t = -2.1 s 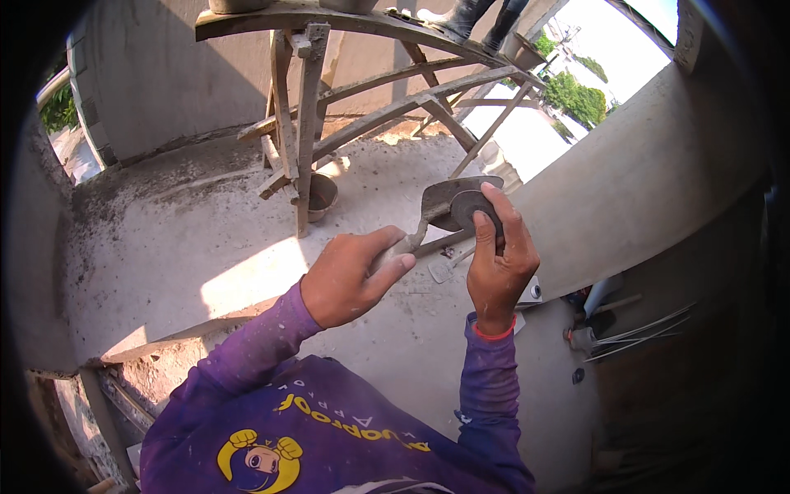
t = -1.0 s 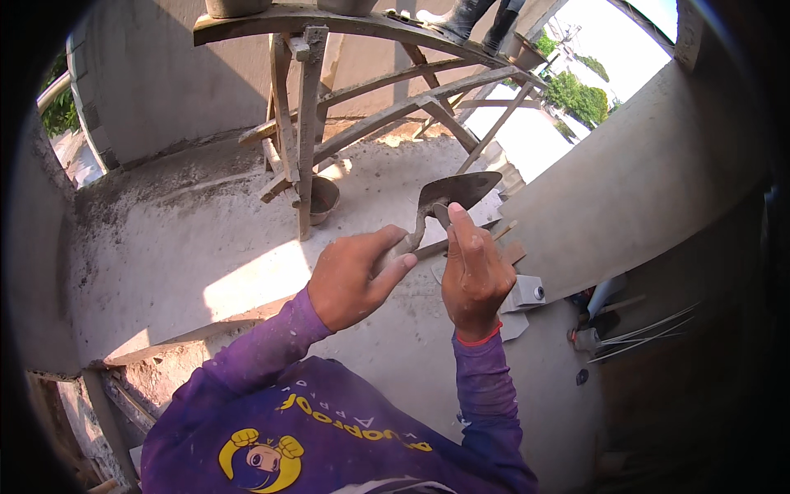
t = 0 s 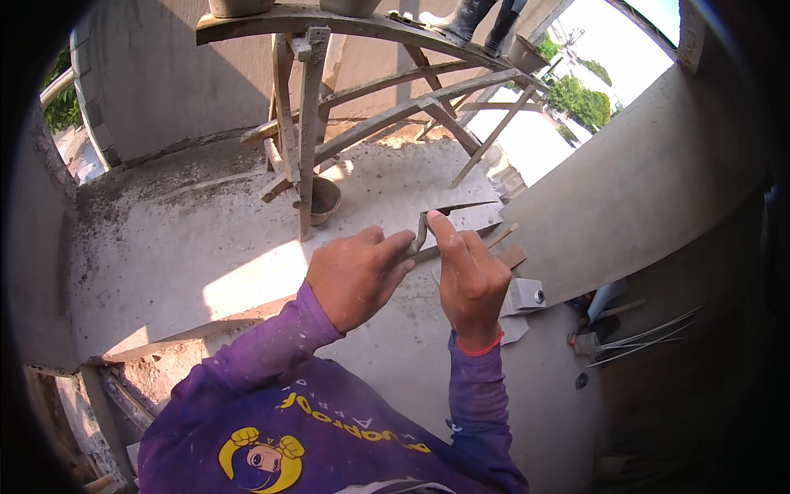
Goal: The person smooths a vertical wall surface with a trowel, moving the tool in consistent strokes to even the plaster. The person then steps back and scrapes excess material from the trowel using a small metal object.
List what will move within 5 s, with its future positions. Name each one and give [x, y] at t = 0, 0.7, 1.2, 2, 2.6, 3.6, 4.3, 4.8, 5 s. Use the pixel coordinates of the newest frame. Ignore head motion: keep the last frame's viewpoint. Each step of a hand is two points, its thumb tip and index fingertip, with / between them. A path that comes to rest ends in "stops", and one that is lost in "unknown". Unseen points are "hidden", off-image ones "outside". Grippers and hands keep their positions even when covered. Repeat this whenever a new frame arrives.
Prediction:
pointed metal trowel with wooden handle: [423, 222] [427, 207] [431, 243] [434, 267] [436, 264] [432, 214] [434, 233] [431, 225] [434, 224]
small gray grinding disc: [461, 226] [484, 232] [443, 227] [429, 248] hidden [442, 234] [459, 221] [461, 228] [462, 221]
left hand: [407, 266]/[406, 241] [407, 263]/[405, 238] [407, 281]/[410, 256] [415, 295]/[421, 270] [412, 295]/[417, 271] [406, 264]/[404, 253] [403, 279]/[400, 258] stops
right hand: [456, 244]/[444, 209] [485, 233]/[499, 216] [466, 224]/[459, 206] [464, 255]/[442, 228] [469, 261]/[446, 238] [464, 234]/[470, 210] [472, 219]/[467, 196] [478, 230]/[473, 202] [478, 230]/[468, 197]

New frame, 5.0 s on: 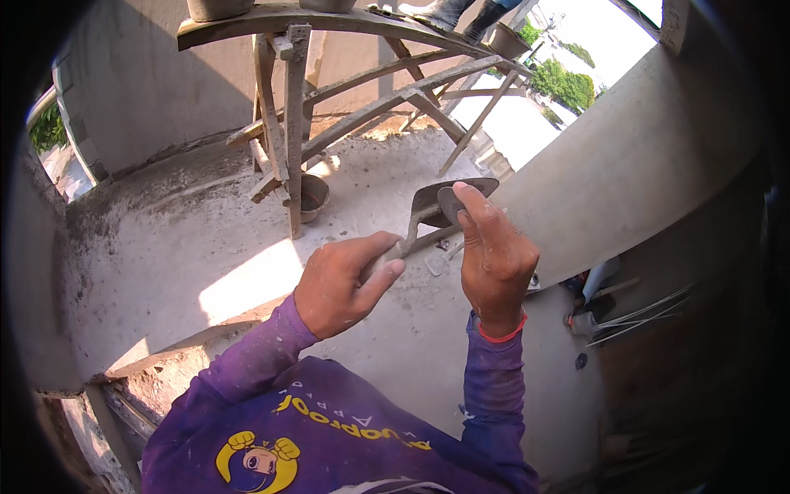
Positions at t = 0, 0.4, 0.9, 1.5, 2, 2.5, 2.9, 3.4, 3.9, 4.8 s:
pointed metal trowel with wooden handle: [425, 211] [417, 212] [421, 216] [417, 208] [418, 207] [418, 214] [421, 219] [423, 221] [425, 224] [439, 241]
small gray grinding disc: [453, 206] [438, 206] [478, 200] [476, 213] [475, 214] [466, 208] [448, 213] [470, 208] [453, 214] [449, 234]
left hand: [397, 264]/[392, 242] [393, 264]/[388, 243] [393, 265]/[389, 248] [391, 250]/[395, 257] [396, 251]/[398, 259] [397, 267]/[390, 250] [398, 267]/[392, 249] [400, 266]/[394, 248] [401, 267]/[395, 250] [398, 281]/[395, 268]
right hand: [469, 214]/[457, 182] [466, 222]/[450, 187] [474, 200]/[474, 177] [470, 209]/[476, 187] [468, 208]/[474, 187] [466, 208]/[473, 183] [459, 225]/[458, 205] [469, 221]/[472, 207] [467, 219]/[466, 204] [448, 256]/[435, 239]

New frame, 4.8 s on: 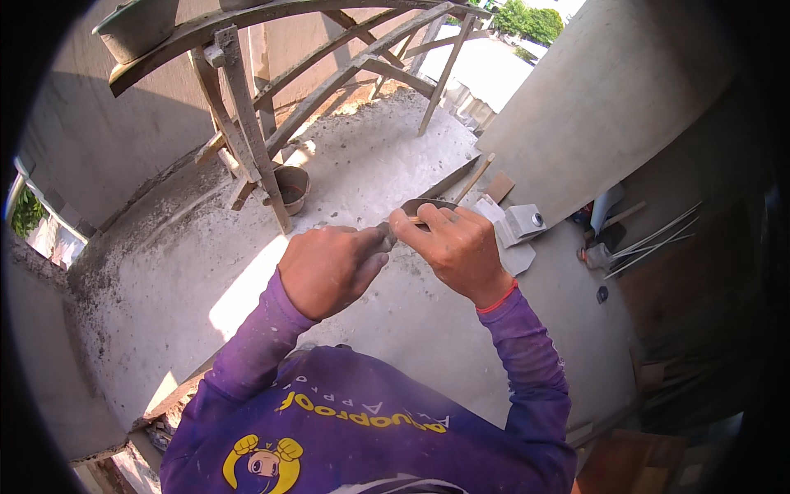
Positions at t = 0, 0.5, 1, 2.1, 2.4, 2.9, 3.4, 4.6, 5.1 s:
pointed metal trowel with wooden handle: [411, 207] [397, 217] [393, 211] [389, 205] [393, 212] [397, 217] [404, 222] [402, 215] [400, 226]
small gray grinding disc: [419, 198] [420, 210] [426, 210] [486, 168] [486, 169] [493, 180] [465, 183] [473, 174] [414, 205]
left hand: [376, 261]/[371, 247] [374, 262]/[368, 249] [372, 254]/[364, 237] [367, 252]/[360, 243] [370, 258]/[363, 246] [373, 262]/[367, 250] [380, 270]/[374, 255] [384, 271]/[374, 249] [386, 274]/[375, 253]
right hand: [424, 222]/[403, 208] [443, 219]/[424, 204] [436, 206]/[434, 193] [473, 166]/[488, 159] [474, 168]/[484, 163] [485, 180]/[494, 172] [472, 180]/[480, 176] [453, 178]/[466, 170] [426, 194]/[431, 181]

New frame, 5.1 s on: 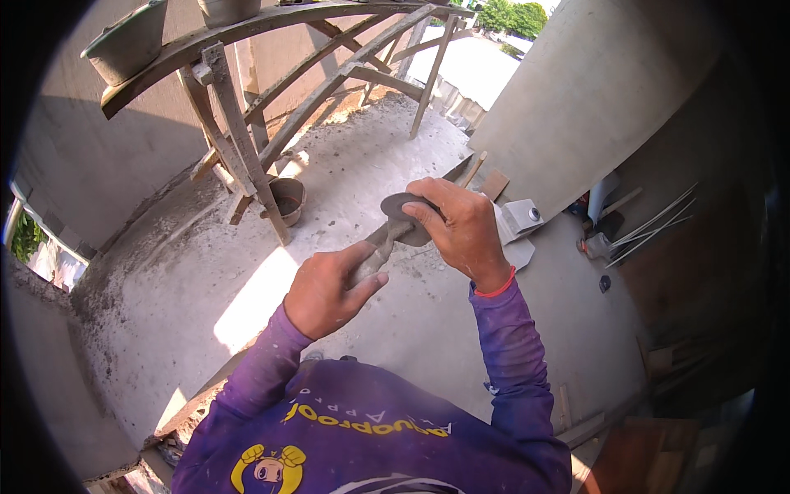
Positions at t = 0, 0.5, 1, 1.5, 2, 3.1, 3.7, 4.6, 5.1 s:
pointed metal trowel with wooden handle: [395, 231] [396, 227] [397, 224] [399, 220] [398, 198] [381, 194] [367, 187] [383, 172] [391, 183]
small gray grinding disc: [407, 209] [409, 203] [404, 199] [410, 194] [415, 218] [404, 241] [410, 236] [416, 220] [395, 221]
left hand: [384, 278]/[373, 259] [385, 270]/[373, 250] [388, 268]/[377, 249] [386, 266]/[372, 249] [389, 264]/[374, 242] [369, 253]/[363, 227] [364, 247]/[353, 217] [373, 246]/[362, 226] [365, 234]/[361, 226]
right hand: [418, 198]/[423, 184] [420, 193]/[426, 182] [412, 197]/[414, 184] [411, 196]/[414, 183] [420, 221]/[429, 216] [408, 238]/[412, 220] [407, 236]/[413, 223] [410, 220]/[420, 207] [398, 224]/[405, 211]

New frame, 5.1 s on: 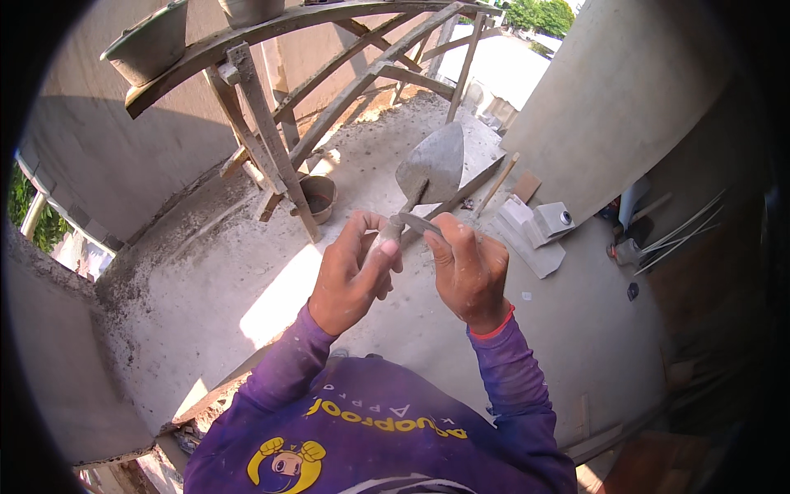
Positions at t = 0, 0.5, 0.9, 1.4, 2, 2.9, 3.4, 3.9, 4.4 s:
pointed metal trowel with wooden handle: [421, 189] [420, 186] [402, 179] [416, 174] [439, 171] [429, 186] [432, 184] [435, 193] [429, 187]
small gray grinding disc: [423, 228] [444, 229] [446, 228] [421, 211] [430, 214] [429, 226] [451, 220] [478, 207] [454, 216]
left hand: [393, 241]/[390, 231] [373, 229]/[387, 229] [364, 223]/[381, 223] [379, 232]/[403, 234] [397, 248]/[401, 223] [393, 238]/[417, 259] [414, 257]/[404, 223] [421, 265]/[410, 222] [423, 260]/[410, 220]
right hand: [427, 232]/[434, 219] [437, 227]/[450, 216] [441, 229]/[455, 218] [420, 215]/[434, 185] [429, 217]/[433, 188] [441, 224]/[449, 198] [456, 217]/[470, 193] [473, 209]/[493, 183] [458, 213]/[471, 183]

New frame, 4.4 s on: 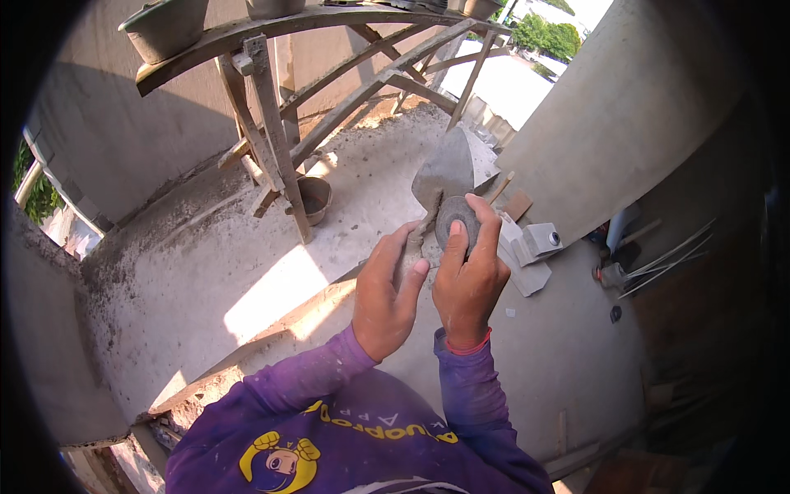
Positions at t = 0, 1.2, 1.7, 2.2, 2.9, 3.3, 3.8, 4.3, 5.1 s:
pointed metal trowel with wooden handle: [436, 195] [439, 187] [448, 188] [450, 194] [451, 194] [447, 199] [447, 243] [443, 264] [380, 276]
small gray grinding disc: [458, 225] [491, 202] [492, 208] [485, 201] [484, 213] [498, 208] [498, 196] [486, 227] [410, 261]
left hand: [424, 265]/[415, 225] [426, 258]/[419, 215] [433, 261]/[428, 216] [433, 263]/[431, 218] [430, 263]/[429, 229] [426, 265]/[426, 231] [397, 252]/[415, 238] [419, 231]/[446, 203] [355, 141]/[374, 146]
right hand: [462, 221]/[477, 194] [479, 207]/[489, 182] [494, 207]/[501, 184] [493, 199]/[500, 178] [497, 207]/[510, 184] [499, 203]/[510, 179] [495, 202]/[519, 168] [488, 224]/[503, 198] [420, 259]/[423, 222]

